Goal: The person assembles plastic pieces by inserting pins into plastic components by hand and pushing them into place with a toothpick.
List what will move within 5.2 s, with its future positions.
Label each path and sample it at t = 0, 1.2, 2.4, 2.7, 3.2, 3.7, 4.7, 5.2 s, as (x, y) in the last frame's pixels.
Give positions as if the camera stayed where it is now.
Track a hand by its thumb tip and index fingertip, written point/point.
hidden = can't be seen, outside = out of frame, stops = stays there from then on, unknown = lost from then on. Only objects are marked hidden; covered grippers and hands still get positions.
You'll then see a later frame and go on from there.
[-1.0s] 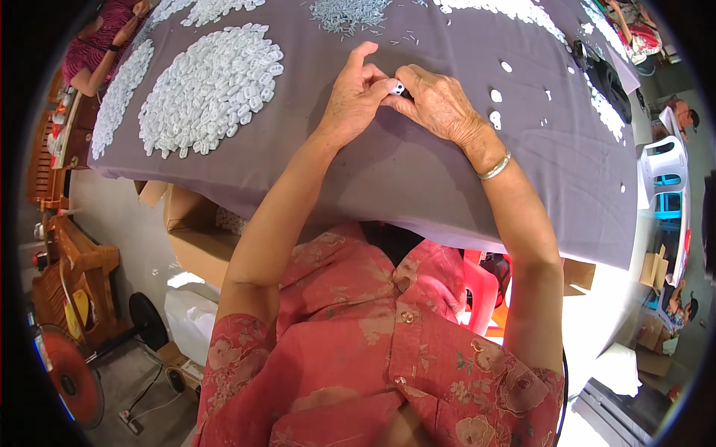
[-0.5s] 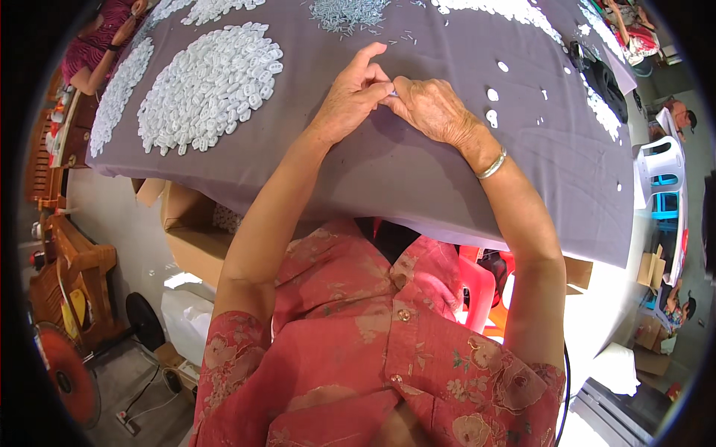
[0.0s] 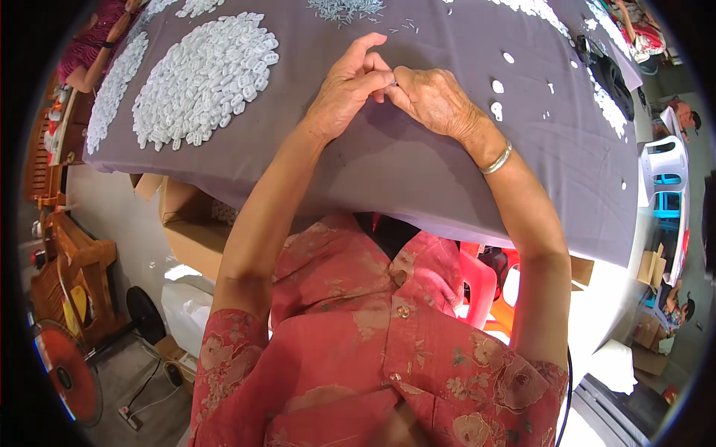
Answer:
small white plastic piece: (498, 86) (498, 86) (491, 76) (497, 68) (494, 74) (476, 59) stops
small white plastic piece: (497, 108) (497, 108) (497, 108) (497, 108) (497, 108) (497, 109) (444, 67) (425, 73)
left hand: (391, 74)/(390, 44) (200, 28)/(189, 1) outside outside (428, 261)/(429, 272) (426, 135)/(426, 141) (427, 80)/(423, 56) (414, 78)/(401, 45)
right hand: (385, 92)/(408, 87) (406, 76)/(433, 79) (488, 81)/(497, 79) (496, 69)/(493, 64) (495, 74)/(494, 76) (499, 110)/(508, 111) (444, 69)/(440, 64) (436, 71)/(427, 64)

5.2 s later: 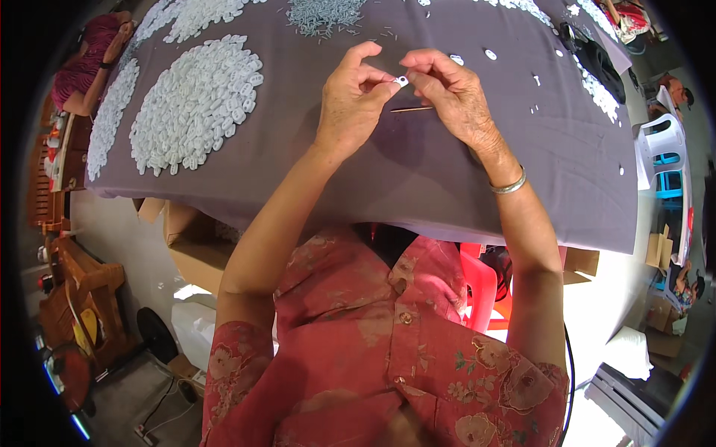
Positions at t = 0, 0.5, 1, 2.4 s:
small white plastic piece: (402, 80) (400, 83) (403, 75) (372, 68)
left hand: (395, 85)/(380, 53) (394, 84)/(379, 54) (399, 75)/(394, 58) (371, 67)/(364, 47)
right hand: (417, 76)/(407, 70) (410, 81)/(401, 79) (410, 77)/(408, 69) (404, 36)/(407, 37)

